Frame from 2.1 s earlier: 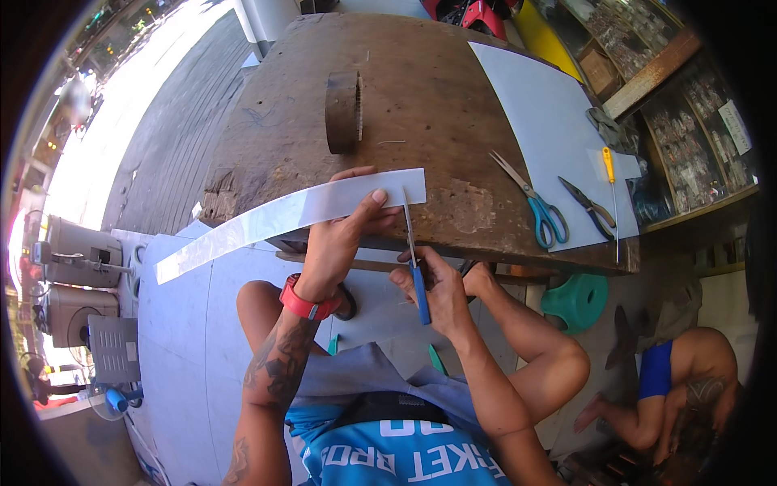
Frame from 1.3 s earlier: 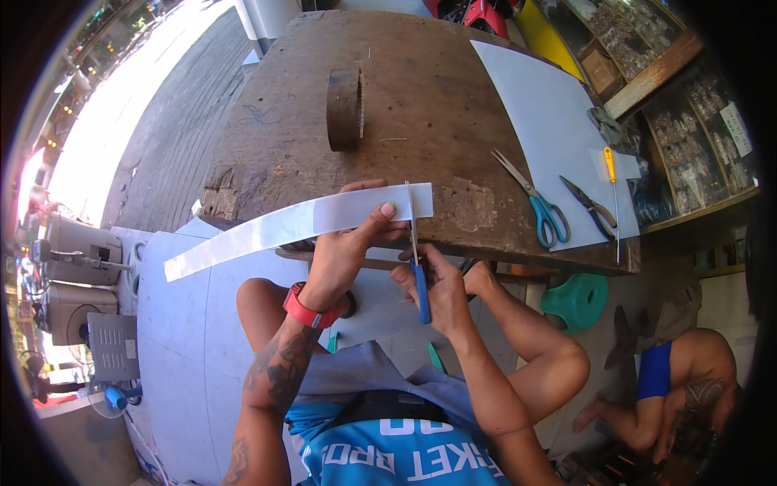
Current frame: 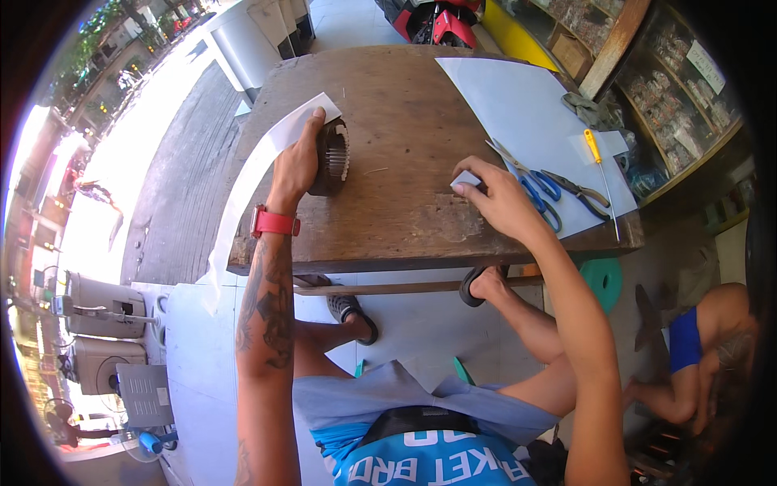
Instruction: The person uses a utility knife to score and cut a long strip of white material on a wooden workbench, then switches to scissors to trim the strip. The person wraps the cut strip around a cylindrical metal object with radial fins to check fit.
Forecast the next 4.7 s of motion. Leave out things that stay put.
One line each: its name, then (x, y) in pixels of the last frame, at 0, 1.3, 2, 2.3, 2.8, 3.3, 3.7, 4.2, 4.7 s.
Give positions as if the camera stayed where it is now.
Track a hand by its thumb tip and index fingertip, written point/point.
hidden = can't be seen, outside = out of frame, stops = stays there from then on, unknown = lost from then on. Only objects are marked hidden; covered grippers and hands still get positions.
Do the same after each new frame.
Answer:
long white strip: (246, 180) (275, 290) (277, 291) (280, 290) (283, 283) (279, 272) (275, 259) (265, 246) (268, 246)
cylindrical slotted metal stator: (329, 157) (342, 235) (350, 236) (354, 234) (361, 233) (365, 231) (367, 228) (368, 218) (372, 220)
small white cut piece: (465, 180) (395, 248) (394, 246) (386, 245) hidden hidden hidden hidden hidden
left hand: (314, 109)/(317, 124) (271, 226)/(299, 204) (283, 222)/(311, 202) (289, 220)/(316, 206) (303, 213)/(325, 204) (307, 205)/(325, 198) (312, 190)/(335, 186) (327, 179)/(334, 186) (329, 176)/(341, 188)
right hand: (456, 191)/(454, 170) (385, 247)/(389, 233) (393, 255)/(394, 233) (389, 254)/(390, 234) (391, 253)/(394, 239) (390, 264)/(387, 247) (388, 267)/(385, 248) (377, 249)/(364, 232) (401, 243)/(390, 229)

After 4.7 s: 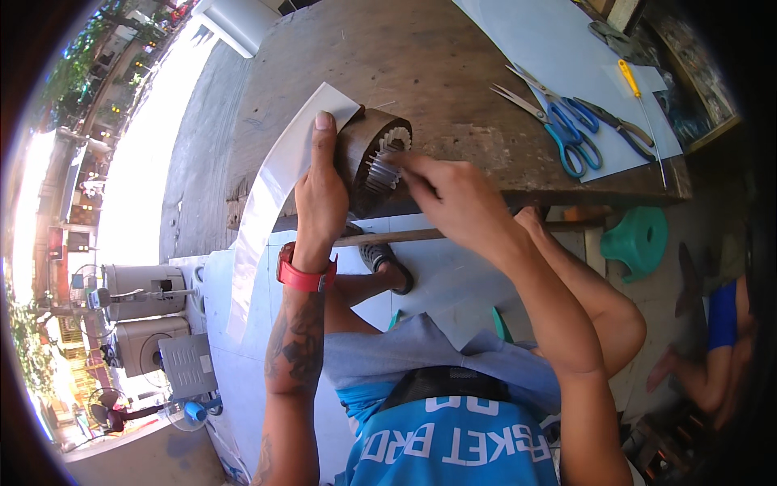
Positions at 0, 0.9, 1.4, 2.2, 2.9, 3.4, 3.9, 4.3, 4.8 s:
long white strip: (265, 200) (222, 195) (217, 160) (274, 106) (287, 101) (302, 98) (301, 104) (278, 124) (234, 146)
cylindrical slotted metal stator: (374, 158) (351, 136) (401, 142) (418, 154) (376, 169) (368, 173) (362, 174) (355, 163) (348, 153)
left hand: (316, 115)/(343, 129) (269, 127)/(279, 116) (288, 172)/(305, 164) (352, 167)/(361, 171) (356, 175)/(356, 181) (355, 173)/(351, 187) (356, 176)/(352, 183) (314, 161)/(345, 170) (271, 130)/(303, 106)
right hand: (415, 181)/(402, 167) (363, 206)/(394, 92) (427, 200)/(405, 85) (461, 200)/(407, 95) (424, 207)/(342, 129) (412, 210)/(330, 135) (409, 209)/(323, 135) (404, 201)/(316, 125) (368, 166)/(338, 110)

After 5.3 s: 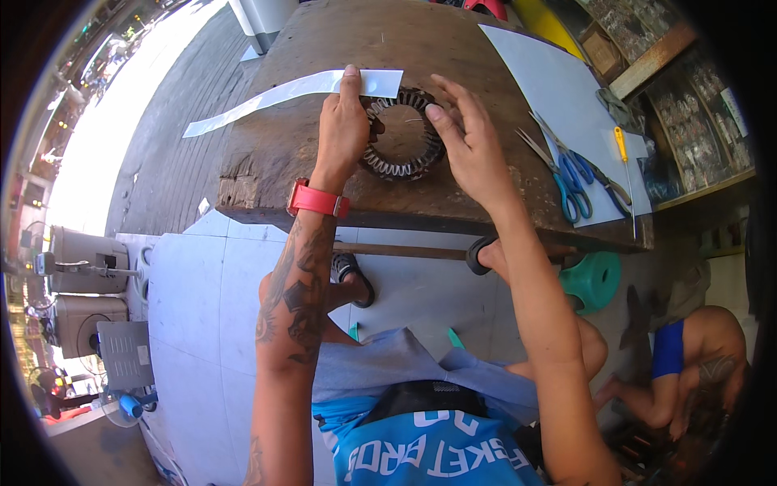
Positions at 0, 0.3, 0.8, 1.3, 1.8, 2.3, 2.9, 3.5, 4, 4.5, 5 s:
long white strip: (289, 91) (293, 90) (323, 106) (333, 99) (330, 102) (334, 100) (320, 105) (255, 134) (441, 98) (526, 170) (425, 29)
cylindrical slotted metal stator: (401, 134) (403, 134) (394, 172) (396, 176) (397, 180) (393, 173) (391, 166) (415, 171) (401, 163) (400, 147) (404, 158)
left hand: (347, 65)/(381, 102) (353, 66)/(383, 102) (383, 88)/(390, 117) (389, 92)/(393, 128) (392, 92)/(398, 133) (384, 98)/(387, 133) (365, 94)/(361, 109) (306, 157)/(316, 141) (378, 213)/(376, 189) (368, 219)/(377, 189) (339, 172)/(349, 165)
right hand: (428, 111)/(434, 86) (442, 137)/(445, 117) (374, 236)/(402, 201) (407, 193)/(411, 194) (404, 190)/(409, 194) (416, 198)/(417, 195) (404, 222)/(407, 192) (394, 225)/(407, 113) (421, 217)/(399, 108) (426, 181)/(403, 98) (442, 189)/(398, 96)

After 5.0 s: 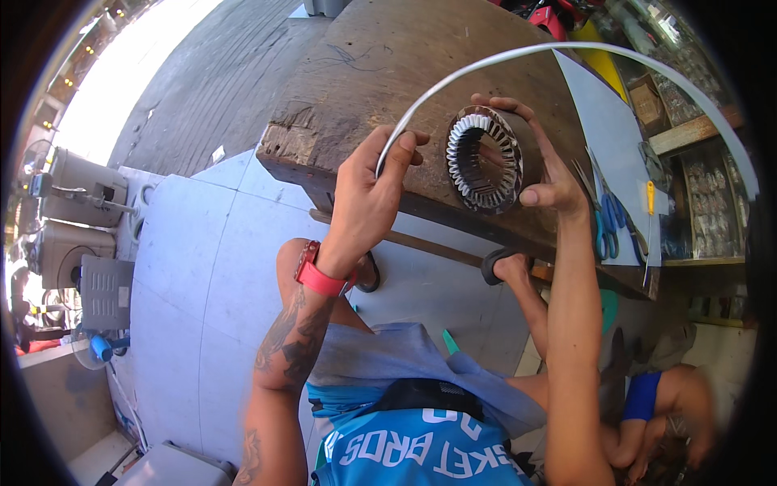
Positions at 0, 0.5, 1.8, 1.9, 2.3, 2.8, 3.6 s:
long white strip: (546, 47) (396, 112) (414, 103) (382, 90) (356, 68) (389, 74) (403, 82)
cylindrical slotted metal stator: (489, 159) (515, 160) (480, 145) (454, 149) (417, 136) (453, 132) (468, 133)
left hand: (420, 153)/(425, 148) (464, 201)/(467, 193) (452, 114)/(448, 101) (414, 91)/(429, 88) (373, 77)/(390, 95) (411, 61)/(437, 76) (436, 74)/(449, 89)
right hand: (525, 202)/(491, 97) (547, 150)/(523, 107) (534, 163)/(524, 129) (546, 192)/(538, 168) (484, 454)/(483, 446) (459, 305)/(458, 295) (450, 175)/(457, 170)

